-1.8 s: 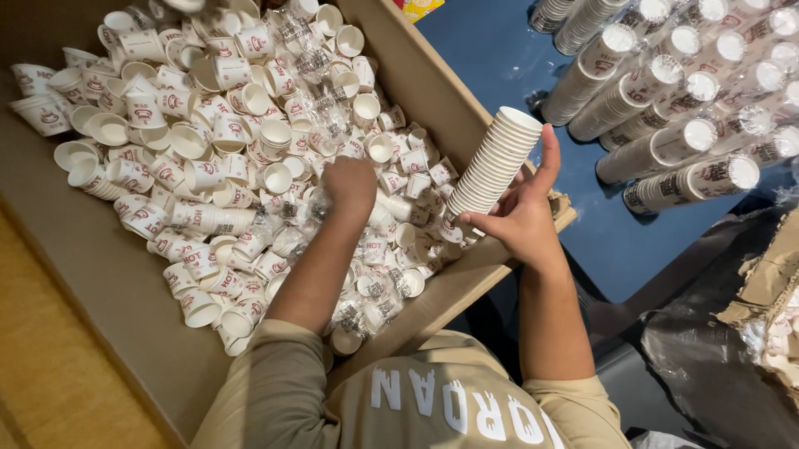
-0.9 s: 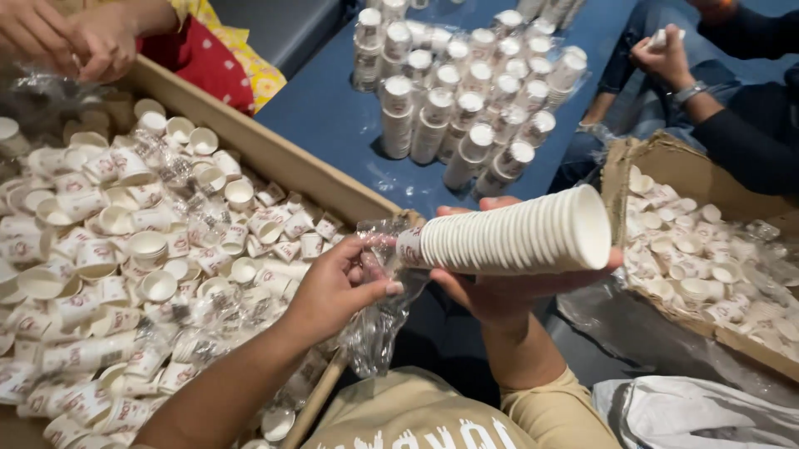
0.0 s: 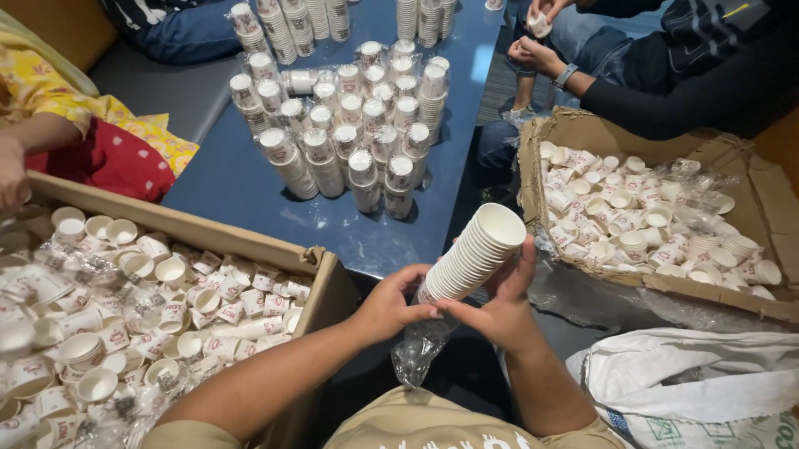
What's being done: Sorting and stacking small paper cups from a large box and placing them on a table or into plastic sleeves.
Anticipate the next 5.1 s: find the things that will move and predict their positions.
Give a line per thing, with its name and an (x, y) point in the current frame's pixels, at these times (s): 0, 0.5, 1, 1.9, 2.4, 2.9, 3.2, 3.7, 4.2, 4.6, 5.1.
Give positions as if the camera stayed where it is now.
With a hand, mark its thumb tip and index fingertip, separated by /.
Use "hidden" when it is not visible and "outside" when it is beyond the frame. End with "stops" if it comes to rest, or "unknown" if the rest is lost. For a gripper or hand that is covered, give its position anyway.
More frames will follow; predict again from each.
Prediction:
stack of white paper cups: (468, 258) (450, 252) (445, 260) (413, 280) (395, 261) (396, 253) (401, 256) (403, 260) (401, 255) (411, 265) (420, 268)
clear printed plastic sleeve: (421, 339) (410, 321) (412, 327) (413, 320) (417, 301) (421, 294) (425, 300) (438, 299) (434, 300) (427, 313) (445, 316)
left hand: (437, 316)/(440, 276) (439, 324)/(423, 235) (441, 318)/(437, 253) (394, 265)/(421, 249) (360, 233)/(397, 233) (359, 231)/(393, 227) (374, 236)/(397, 225) (371, 236)/(399, 229) (371, 238)/(394, 224) (387, 239)/(402, 226) (399, 242)/(404, 222)
right hand: (443, 304)/(529, 240) (426, 299)/(509, 225) (452, 282)/(483, 226) (415, 293)/(417, 251) (417, 301)/(422, 278) (427, 290)/(431, 276) (433, 291)/(432, 283) (440, 274)/(443, 263) (432, 287)/(437, 266) (435, 282)/(435, 275) (443, 276)/(446, 272)

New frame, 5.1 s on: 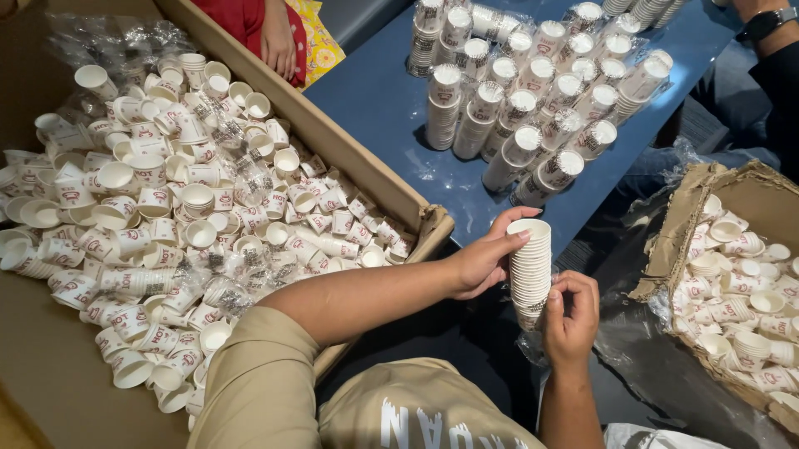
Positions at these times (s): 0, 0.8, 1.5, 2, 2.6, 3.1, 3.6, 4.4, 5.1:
stack of white paper cups: (531, 271) (536, 281) (547, 290) (548, 289) (532, 294) (531, 293) (533, 298) (532, 284) (490, 315)
clear printed plastic sleeve: (533, 329) (525, 319) (539, 299) (540, 296) (526, 298) (527, 296) (533, 298) (531, 288) (489, 317)
left hand: (525, 236)/(536, 217) (536, 259)/(556, 239) (544, 300)/(563, 264) (537, 266)/(525, 280) (536, 263)/(526, 272) (533, 261)/(523, 270) (529, 262)/(522, 261) (539, 297)/(536, 280) (529, 272)/(524, 266)
right hand: (551, 290)/(554, 288) (505, 301)/(584, 258) (516, 296)/(596, 255) (518, 298)/(566, 262) (552, 298)/(561, 264) (554, 291)/(561, 265) (564, 278)/(565, 277) (587, 277)/(588, 267) (526, 281)/(530, 276)

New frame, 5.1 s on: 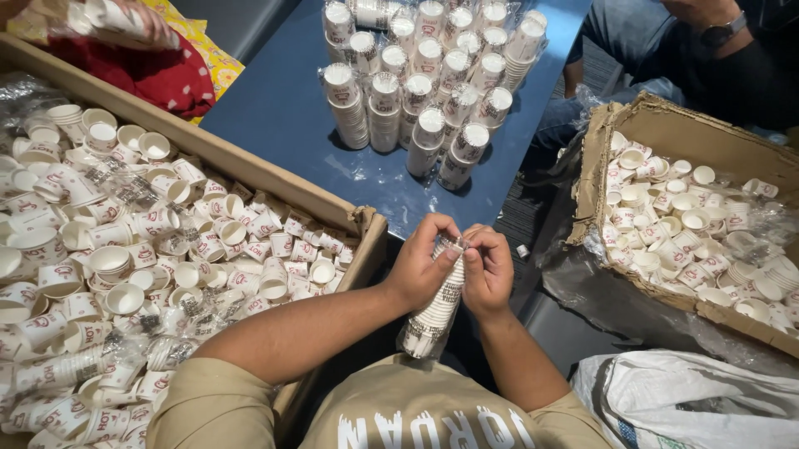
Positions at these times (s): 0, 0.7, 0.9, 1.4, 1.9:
stack of white paper cups: (437, 297) (428, 287) (442, 285) (462, 226) (393, 143)
clear printed plastic sleeve: (437, 299) (428, 287) (442, 285) (462, 226) (393, 143)
left hand: (460, 245)/(456, 241) (413, 198)/(416, 202) (424, 204)/(420, 199) (466, 251)/(467, 204) (385, 167)/(378, 123)
right hand: (462, 254)/(465, 248) (408, 274)/(452, 224) (418, 265)/(431, 233) (454, 229)/(460, 201) (439, 234)/(453, 202)

